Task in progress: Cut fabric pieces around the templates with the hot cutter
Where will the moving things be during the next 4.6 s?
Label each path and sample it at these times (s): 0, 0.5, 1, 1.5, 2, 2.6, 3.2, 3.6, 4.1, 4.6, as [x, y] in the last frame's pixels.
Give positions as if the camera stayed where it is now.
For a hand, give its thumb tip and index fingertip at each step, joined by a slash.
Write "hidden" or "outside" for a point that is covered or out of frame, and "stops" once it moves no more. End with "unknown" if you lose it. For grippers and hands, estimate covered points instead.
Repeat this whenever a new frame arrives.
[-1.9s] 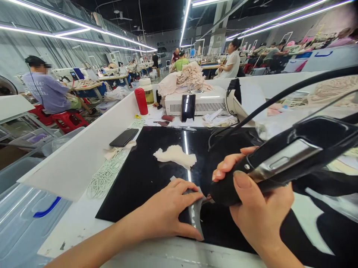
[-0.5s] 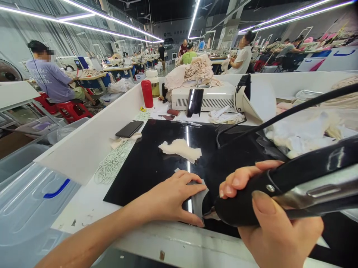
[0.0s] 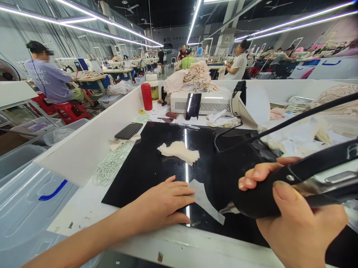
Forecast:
black electric hot cutter: [308, 182] [307, 168] [290, 165] [294, 158] [288, 160] [284, 166] [279, 174] [313, 167] [318, 155] [335, 155]
sheer gray fabric piece: [201, 197] [202, 196] [200, 193] [200, 196] [199, 192] [199, 191] [196, 191] [201, 197] stops
left hand: [191, 226]/[199, 204] [192, 235]/[199, 209] [194, 237]/[202, 209] [194, 219]/[206, 210] [196, 219]/[208, 207] [192, 219]/[205, 206] [190, 220]/[202, 213] [192, 222]/[202, 207] [204, 223]/[214, 197] [200, 221]/[213, 198]
right hand: [266, 176]/[282, 163] [256, 166]/[274, 154] [234, 168]/[248, 156] [238, 163]/[253, 153] [238, 168]/[249, 155] [232, 170]/[245, 158] [226, 180]/[236, 164] [253, 165]/[268, 153] [255, 160]/[269, 150] [264, 159]/[280, 150]

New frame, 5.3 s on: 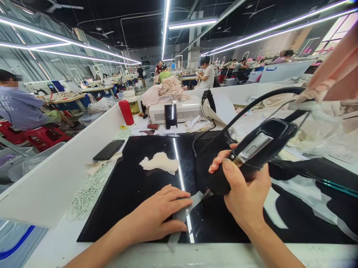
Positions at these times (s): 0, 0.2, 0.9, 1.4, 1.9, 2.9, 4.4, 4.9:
black electric hot cutter: [255, 153] [259, 152] [252, 145] [271, 143] [282, 140] stops
sheer gray fabric piece: [186, 209] [186, 207] [182, 209] [183, 210] [177, 216] [163, 163] hidden hidden
left hand: [189, 231]/[197, 204] [182, 213]/[191, 197] [173, 201]/[173, 203] [176, 198]/[176, 201] [173, 202]/[177, 192] [158, 162]/[157, 157] [228, 220]/[229, 223] [256, 228]/[249, 222]
right hand: [222, 157]/[233, 148] [224, 157]/[236, 148] [222, 155]/[230, 148] [248, 150]/[255, 137] [218, 190]/[215, 172] [165, 158]/[166, 160] [273, 210]/[266, 205] [273, 203]/[266, 209]

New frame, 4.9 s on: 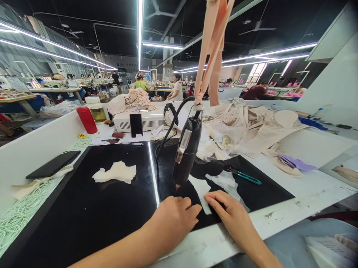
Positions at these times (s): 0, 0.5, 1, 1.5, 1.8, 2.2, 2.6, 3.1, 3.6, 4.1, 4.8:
sheer gray fabric piece: [201, 190] [202, 189] [218, 149] [189, 209] [159, 225] [147, 216] [142, 212] [135, 209] [126, 226] [134, 214] [149, 207]
left hand: [196, 221]/[193, 217] [209, 225]/[201, 211] [208, 222]/[204, 208] [174, 194]/[184, 200] [156, 207]/[160, 207] [141, 204]/[141, 205] [137, 201]/[137, 202] [132, 197]/[132, 198] [132, 201]/[131, 203] [134, 194]/[134, 199] [139, 208]/[144, 209]
right hand: [207, 196]/[204, 203] [207, 176]/[206, 181] [227, 144]/[225, 147] [210, 190]/[200, 199] [174, 200]/[168, 214] [163, 205]/[164, 200] [162, 207]/[163, 202] [155, 215]/[153, 213] [154, 213]/[148, 203] [150, 211]/[149, 215] [217, 190]/[215, 187]

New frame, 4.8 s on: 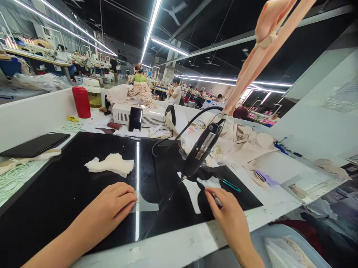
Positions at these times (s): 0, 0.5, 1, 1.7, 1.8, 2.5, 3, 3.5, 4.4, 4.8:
sheer gray fabric piece: hidden [212, 187] [212, 187] [213, 186] [214, 186] [192, 212] [153, 216] [143, 223] [157, 200] [152, 198]
dark pen: [215, 199] [225, 191] [225, 180] hidden hidden hidden hidden hidden hidden hidden
left hand: [133, 203]/[138, 204] [134, 204]/[138, 201] [133, 205]/[139, 202] [134, 207]/[139, 203] [134, 206]/[139, 203] [138, 209]/[147, 195] [147, 219]/[141, 226] [146, 217]/[141, 219] [137, 193]/[129, 205] [133, 185]/[123, 202]
right hand: [207, 193]/[204, 190] [215, 185]/[217, 186] [219, 177]/[218, 175] [227, 194]/[226, 197] [230, 189]/[228, 191] [207, 205]/[201, 218] [152, 205]/[152, 222] [153, 203]/[155, 213] [174, 195]/[172, 202] unknown

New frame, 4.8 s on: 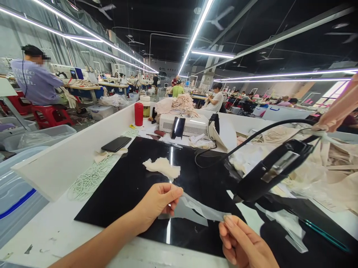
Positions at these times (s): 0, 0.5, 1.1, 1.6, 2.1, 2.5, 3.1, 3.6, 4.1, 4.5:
sheer gray fabric piece: [201, 208] [191, 216] [199, 224] [192, 222] [189, 212] [187, 210] [185, 212] stops
left hand: [187, 189]/[175, 202] [185, 185]/[179, 195] [195, 212]/[188, 217] [198, 211]/[192, 209] [187, 201]/[184, 205] [181, 205]/[177, 207] [179, 206]/[182, 211] [174, 208]/[174, 216] [175, 210]/[175, 217] [175, 212]/[177, 212]

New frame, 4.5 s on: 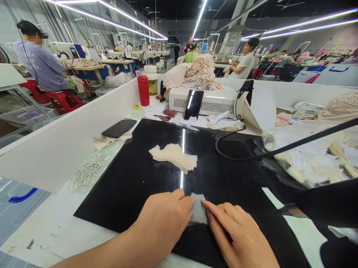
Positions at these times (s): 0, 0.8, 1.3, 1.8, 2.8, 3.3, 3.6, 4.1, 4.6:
black electric hot cutter: [330, 205] [330, 205] [330, 205] [330, 205] [330, 205] [330, 205] [330, 205] outside [341, 174]
sheer gray fabric piece: [198, 208] [201, 209] [202, 209] [203, 207] [202, 205] [212, 219] [219, 231] stops
left hand: [188, 209]/[191, 208] [191, 211]/[201, 209] [193, 215]/[202, 207] [200, 215]/[204, 213] [210, 229]/[204, 211] [215, 246]/[205, 220] [218, 262]/[210, 229] [218, 255]/[212, 225] [220, 253]/[212, 226]

